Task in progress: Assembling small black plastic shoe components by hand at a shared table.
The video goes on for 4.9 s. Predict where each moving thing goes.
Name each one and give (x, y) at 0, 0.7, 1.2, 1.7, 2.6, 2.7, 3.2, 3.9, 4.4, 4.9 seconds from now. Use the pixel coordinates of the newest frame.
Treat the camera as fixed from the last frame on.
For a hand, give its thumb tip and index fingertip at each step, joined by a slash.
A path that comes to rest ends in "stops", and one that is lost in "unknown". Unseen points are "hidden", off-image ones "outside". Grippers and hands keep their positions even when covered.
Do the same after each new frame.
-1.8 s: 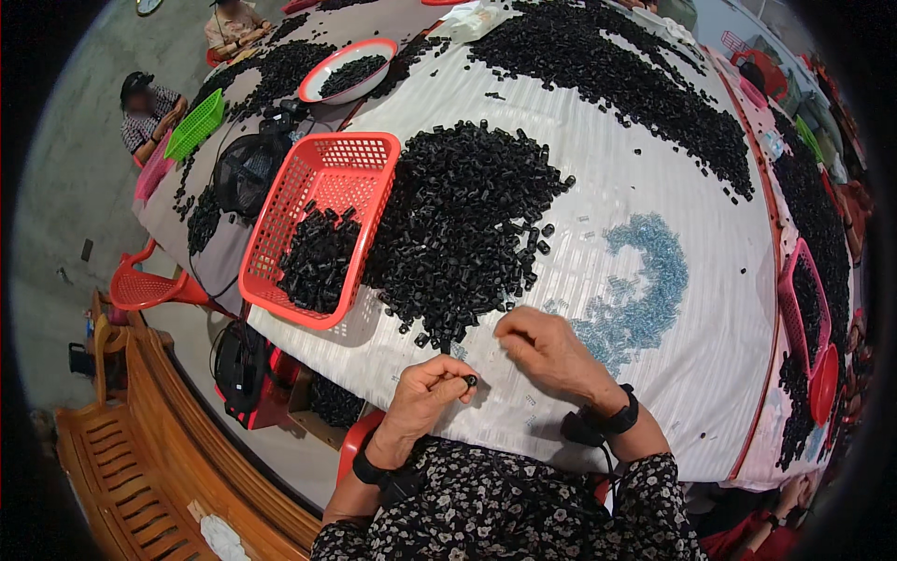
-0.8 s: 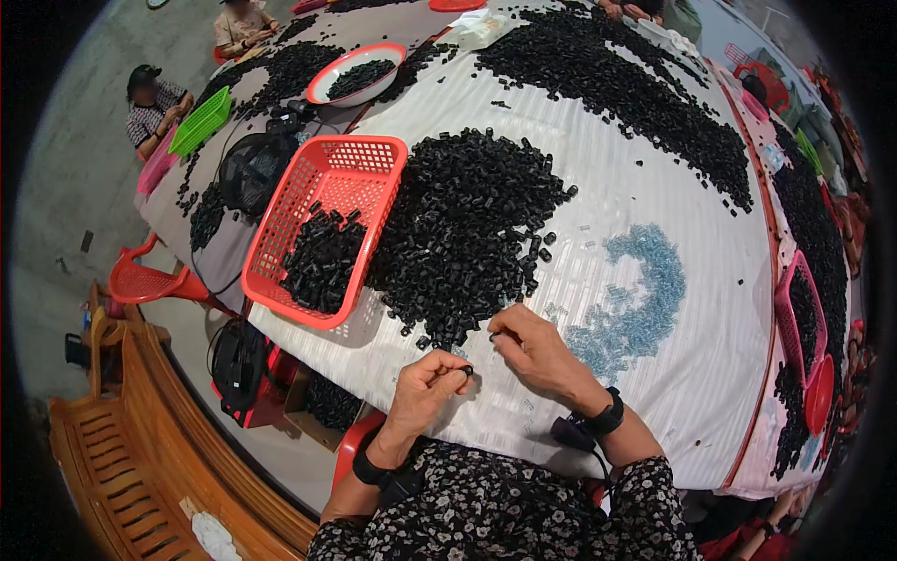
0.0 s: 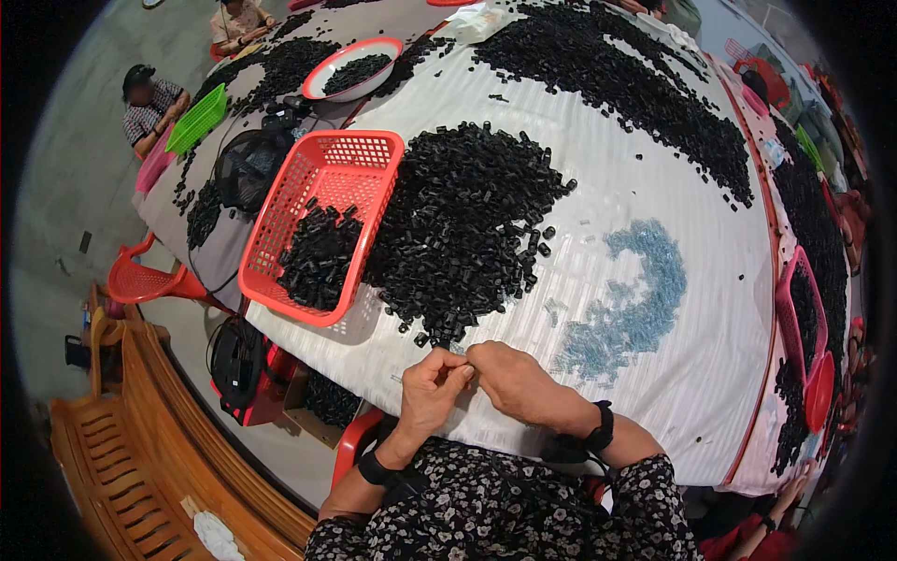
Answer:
right hand: (478, 374)/(473, 360) (470, 377)/(474, 361) (472, 375)/(476, 360) (471, 372)/(475, 352) (470, 369)/(475, 336) (471, 370)/(476, 338) (470, 374)/(469, 348) (478, 357)/(473, 359) (476, 357)/(473, 353) (467, 374)/(467, 354)

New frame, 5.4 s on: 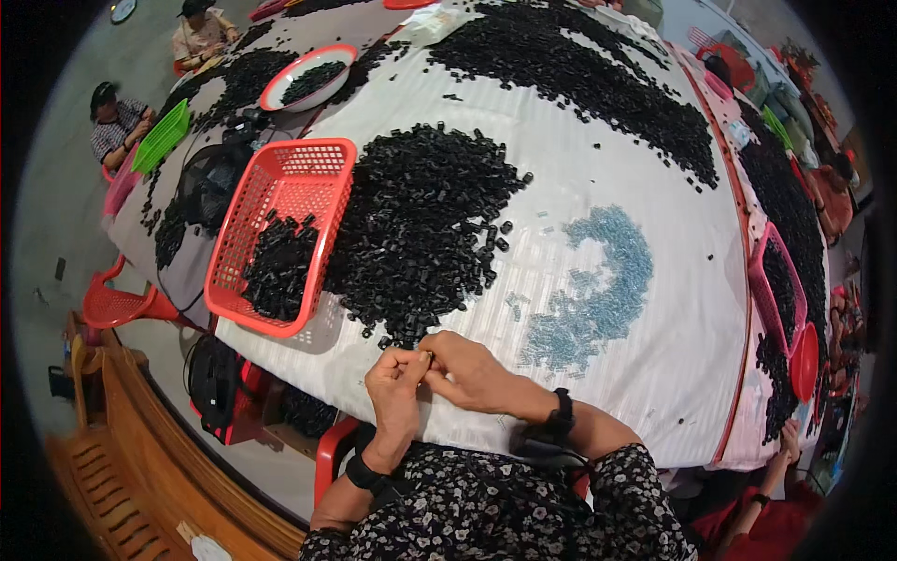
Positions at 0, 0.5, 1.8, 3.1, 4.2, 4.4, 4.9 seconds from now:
small black plastic shell: (429, 355) (430, 359) (440, 358) hidden (393, 338) (345, 335) hidden
left hand: (422, 351)/(423, 362) (417, 355)/(420, 362) (427, 360)/(435, 354) (450, 365)/(444, 371) (391, 349)/(390, 327) (354, 343)/(345, 330) (261, 281)/(243, 275)
right hand: (430, 371)/(428, 353) (441, 358)/(439, 349) (451, 355)/(445, 351) (450, 375)/(433, 354) (519, 302)/(518, 292) (532, 308)/(528, 301) (530, 303)/(530, 297)

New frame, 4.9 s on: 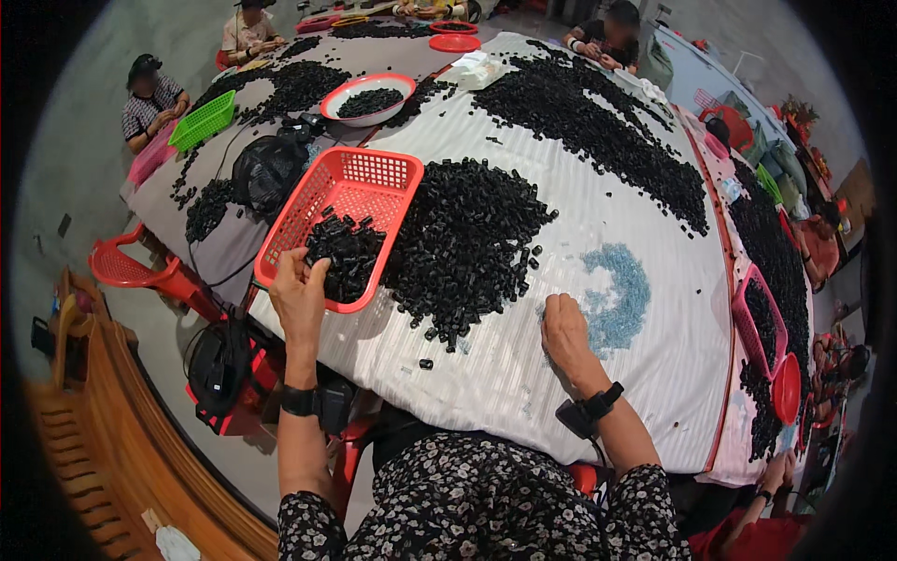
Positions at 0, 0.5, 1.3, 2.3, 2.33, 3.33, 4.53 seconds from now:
small black plastic shell: (426, 363) (427, 364) (444, 318) (463, 327) (463, 327) (464, 336) (479, 375)
left hand: (324, 261)/(306, 253) (420, 366)/(421, 357) (437, 320)/(440, 307) (453, 327)/(459, 321) (454, 328)/(459, 322) (461, 340)/(461, 334) (474, 375)/(473, 374)
right hand: (550, 317)/(552, 311) (541, 322)/(549, 318) (483, 308)/(480, 303) (477, 330)/(475, 326) (477, 331)/(475, 327) (484, 330)/(482, 328) (485, 379)/(489, 378)

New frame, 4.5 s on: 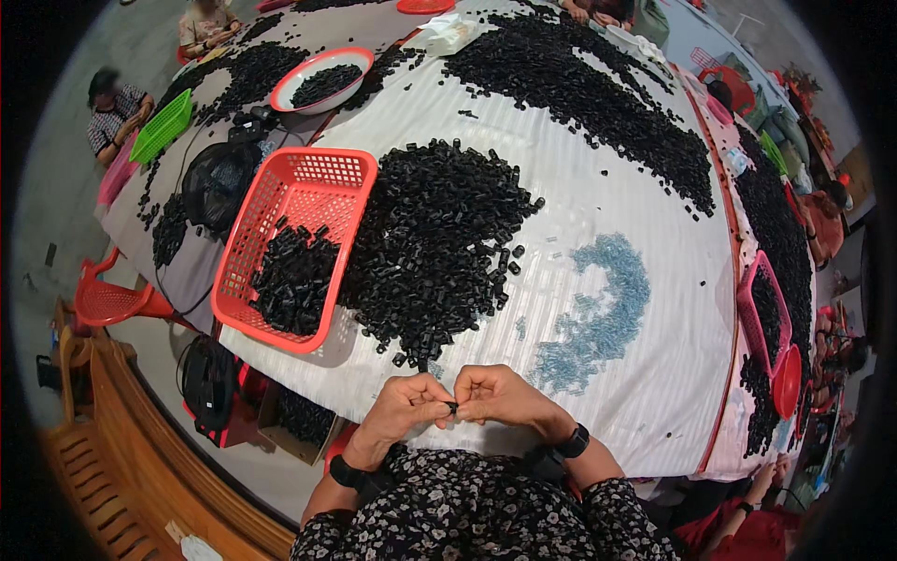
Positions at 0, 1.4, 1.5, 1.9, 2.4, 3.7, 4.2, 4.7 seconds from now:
small black plastic shell: (451, 407) (454, 405) (454, 406) (448, 401) (442, 391) (440, 358) (452, 358) (449, 360)
left hand: (446, 406)/(447, 403) (451, 405)/(452, 403) (453, 404)/(453, 402) (443, 398)/(443, 396) (436, 388)/(439, 387) (434, 359)/(437, 354) (443, 360)/(445, 354) (442, 361)/(441, 359)
right hand: (457, 412)/(462, 408) (458, 406)/(470, 407) (458, 405)/(470, 407) (450, 401)/(465, 409) (468, 325)/(465, 315) (464, 345)/(457, 340) (461, 355)/(457, 352) (455, 364)/(449, 353)

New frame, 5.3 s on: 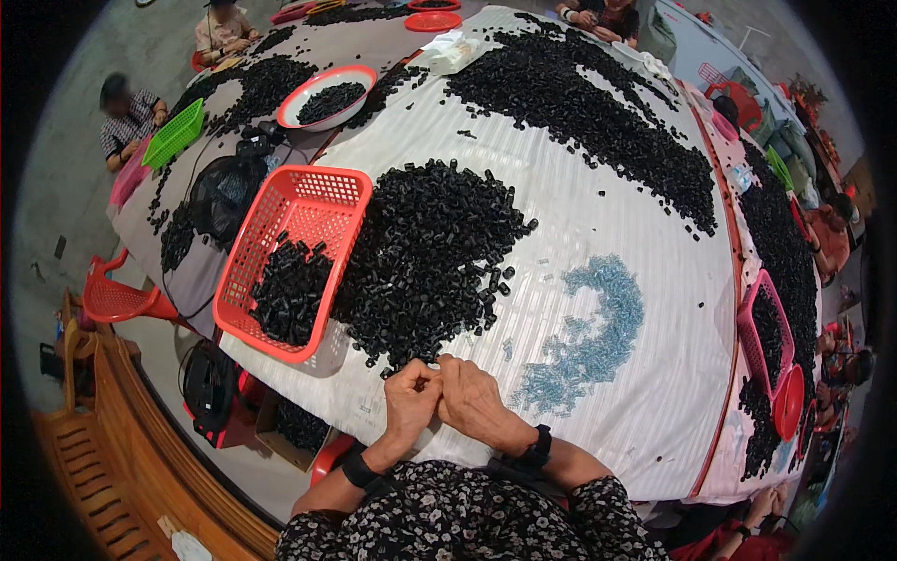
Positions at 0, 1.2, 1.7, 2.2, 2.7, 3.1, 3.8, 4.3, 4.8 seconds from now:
small black plastic shell: hidden hidden hidden (386, 371) (394, 371) (411, 371) (427, 378) (429, 401) (434, 417)
left hand: (440, 375)/(438, 381) (419, 365)/(424, 357) (285, 302)/(277, 285) (381, 377)/(380, 369) (396, 376)/(393, 365) (411, 377)/(416, 361) (415, 375)/(421, 371) (422, 402)/(421, 397) (428, 413)/(428, 412)
right hand: (443, 388)/(442, 359) (438, 382)/(439, 360) (474, 347)/(472, 345) (470, 341)/(476, 336) (461, 347)/(462, 340) (456, 357)/(454, 353) (442, 378)/(441, 374) (435, 402)/(440, 399) (439, 419)/(449, 410)

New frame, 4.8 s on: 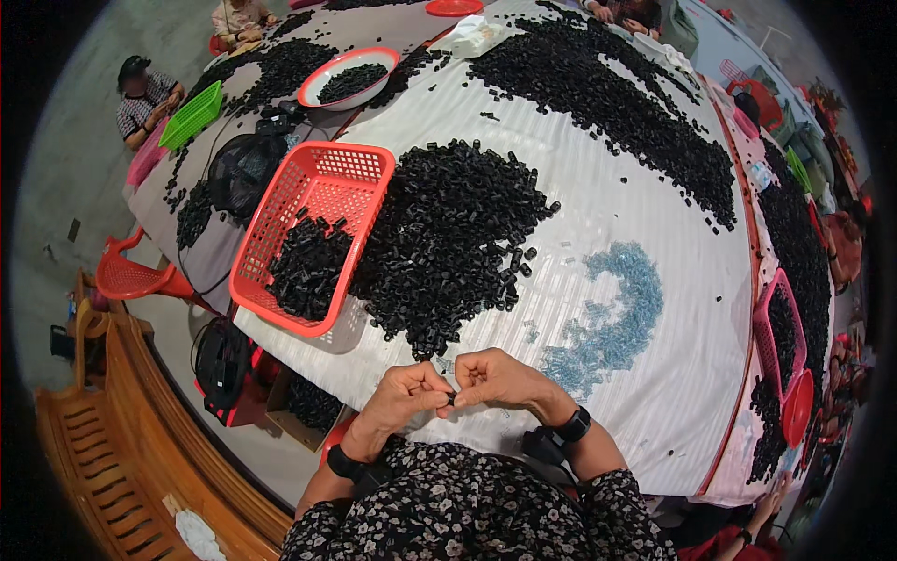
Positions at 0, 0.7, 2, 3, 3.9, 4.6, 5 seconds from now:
small black plastic shell: (450, 398) (365, 373) (416, 358) (446, 357) (436, 350) hidden hidden
left hand: (444, 393)/(444, 392) (358, 370)/(355, 369) (405, 359)/(407, 353) (441, 360)/(440, 356) (442, 359)/(437, 367) (448, 359)/(439, 370) (446, 353)/(441, 365)
right hand: (455, 400)/(465, 391) (444, 373)/(426, 356) (451, 353)/(445, 346) (457, 356)/(451, 349) (444, 376)/(446, 354) (449, 372)/(448, 358) (452, 367)/(449, 357)

